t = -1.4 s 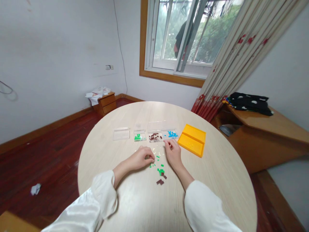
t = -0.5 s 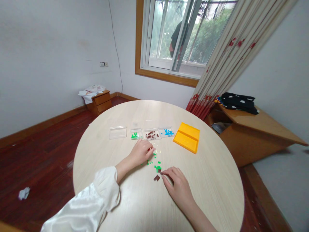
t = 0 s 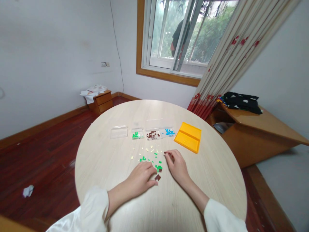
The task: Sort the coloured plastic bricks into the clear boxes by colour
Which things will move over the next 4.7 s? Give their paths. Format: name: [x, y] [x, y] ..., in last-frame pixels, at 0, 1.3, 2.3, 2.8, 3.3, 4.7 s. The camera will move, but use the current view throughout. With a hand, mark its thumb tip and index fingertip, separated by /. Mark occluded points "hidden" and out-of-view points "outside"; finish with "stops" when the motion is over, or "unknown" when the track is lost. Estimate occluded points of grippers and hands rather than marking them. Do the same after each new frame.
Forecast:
flat brown brick: [157, 177] [149, 140] hidden hidden hidden hidden
flat brown brick: [159, 179] [159, 179] [160, 139] [159, 129] hidden hidden
square brown brick: [160, 171] [160, 171] [160, 171] [160, 171] hidden [149, 136]
left hand: [158, 184]/[156, 177] [149, 141]/[150, 141] [156, 181]/[156, 185] [154, 179]/[155, 180] [161, 169]/[161, 171] [148, 137]/[150, 137]
right hand: [167, 154]/[165, 154] [164, 174]/[161, 171] [161, 139]/[159, 140] [160, 130]/[157, 129] [173, 151]/[169, 149] [165, 174]/[162, 178]

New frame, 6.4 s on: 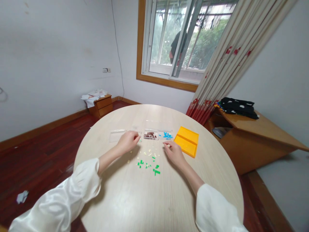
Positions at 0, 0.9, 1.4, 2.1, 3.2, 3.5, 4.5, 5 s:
left hand: [139, 136]/[137, 141] [149, 164]/[146, 149] [134, 149]/[135, 141] [136, 175]/[141, 166] [136, 174]/[142, 163] [138, 176]/[141, 165] [138, 178]/[141, 174] [132, 164]/[133, 167]
right hand: [165, 144]/[162, 144] [145, 157]/[144, 148] [154, 165]/[152, 155] [152, 176]/[148, 173] [151, 175]/[148, 164] [151, 174]/[149, 166] [151, 174]/[148, 164] [152, 174]/[149, 172]

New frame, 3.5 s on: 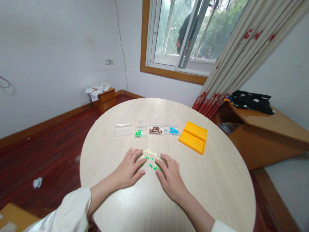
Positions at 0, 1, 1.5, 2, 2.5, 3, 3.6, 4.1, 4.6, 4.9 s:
left hand: [144, 171]/[147, 161] [145, 174]/[147, 169] [138, 160]/[139, 162] [143, 170]/[148, 164] [142, 169]/[147, 165] [141, 164]/[142, 165] [140, 163]/[143, 162] [142, 163]/[144, 164] [136, 154]/[138, 153] [133, 141]/[135, 135]
right hand: [158, 170]/[155, 161] [157, 169]/[154, 160] [158, 170]/[156, 168] [160, 168]/[156, 166] [160, 168]/[156, 163] [161, 167]/[158, 165] [163, 164]/[160, 161] [159, 164]/[154, 163] [158, 172]/[158, 165] [159, 173]/[158, 172]

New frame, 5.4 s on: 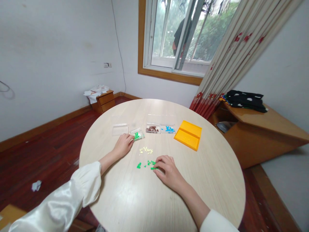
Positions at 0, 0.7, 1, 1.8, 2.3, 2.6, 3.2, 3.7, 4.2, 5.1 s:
small clear box of green bricks: [137, 135] [157, 145] stops
long green brick: [159, 160] [161, 151] hidden hidden hidden hidden hidden hidden hidden hidden
left hand: [133, 140]/[135, 140] [151, 147]/[153, 146] [145, 140]/[148, 140] [148, 148]/[151, 149] [148, 146]/[149, 149] [148, 146]/[148, 149] [148, 150]/[150, 151] [148, 150]/[149, 153] [148, 148]/[148, 152] [147, 145]/[148, 148]
right hand: [155, 170]/[154, 169] [163, 152]/[162, 152] [163, 142]/[161, 139] [154, 158]/[154, 160] [164, 145]/[161, 144] [154, 159]/[153, 159] [166, 144]/[162, 143] [160, 164]/[158, 168] [163, 165]/[157, 167] [164, 149]/[160, 151]

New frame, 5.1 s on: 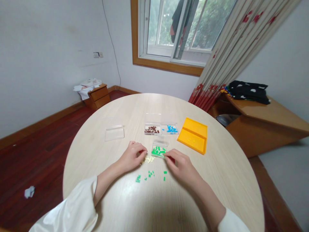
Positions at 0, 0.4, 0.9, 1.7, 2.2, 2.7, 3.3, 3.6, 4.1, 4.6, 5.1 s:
small green brick: [165, 172] [165, 172] [165, 156] hidden hidden hidden hidden hidden hidden hidden hidden
narrow green brick: [165, 179] [165, 179] [165, 179] [165, 179] [165, 179] [165, 179] [165, 179] [163, 178] [166, 149] hidden hidden
left hand: [147, 151]/[147, 155] [147, 152]/[148, 156] [147, 153]/[147, 156] [147, 152]/[147, 157] [147, 153]/[147, 157] [149, 156]/[150, 157] [151, 182]/[153, 172] [150, 171]/[151, 170] [144, 171]/[151, 174] [145, 169]/[147, 173] [145, 170]/[149, 171]
right hand: [167, 157]/[162, 159] [169, 174]/[161, 174] [168, 156]/[164, 158] [178, 161]/[175, 163] [182, 166]/[175, 165] [171, 153]/[167, 155] [169, 177]/[161, 175] [167, 177]/[163, 183] [166, 152]/[163, 149] [156, 176]/[152, 173] [155, 171]/[152, 177]

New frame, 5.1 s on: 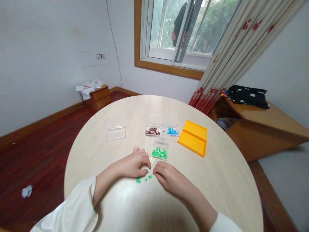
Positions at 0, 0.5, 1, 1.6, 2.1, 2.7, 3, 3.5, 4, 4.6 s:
small green brick: [150, 177] [150, 177] [150, 177] [163, 155] hidden hidden hidden hidden hidden hidden
tiny green brick: [146, 180] [146, 180] [146, 180] [146, 180] [146, 180] [146, 180] [145, 178] [166, 149] hidden hidden
bunch of green bricks: [139, 180] [139, 180] [139, 180] [139, 180] [139, 180] [139, 180] [139, 180] [139, 180] [140, 178] [142, 174]
left hand: [146, 171]/[150, 172] [148, 174]/[149, 176] [144, 148]/[145, 148] [145, 148]/[146, 148] [153, 150]/[155, 149] [146, 152]/[146, 155] [141, 174]/[145, 172] [138, 187]/[141, 178] [137, 181]/[141, 182] [136, 176]/[139, 179]
right hand: [155, 173]/[152, 178] [168, 152]/[164, 147] [150, 178]/[148, 176] [165, 157]/[161, 154] [171, 153]/[167, 147] [145, 182]/[140, 177] [145, 179]/[141, 181] [168, 153]/[163, 147] [169, 152]/[166, 145] [161, 160]/[155, 155]

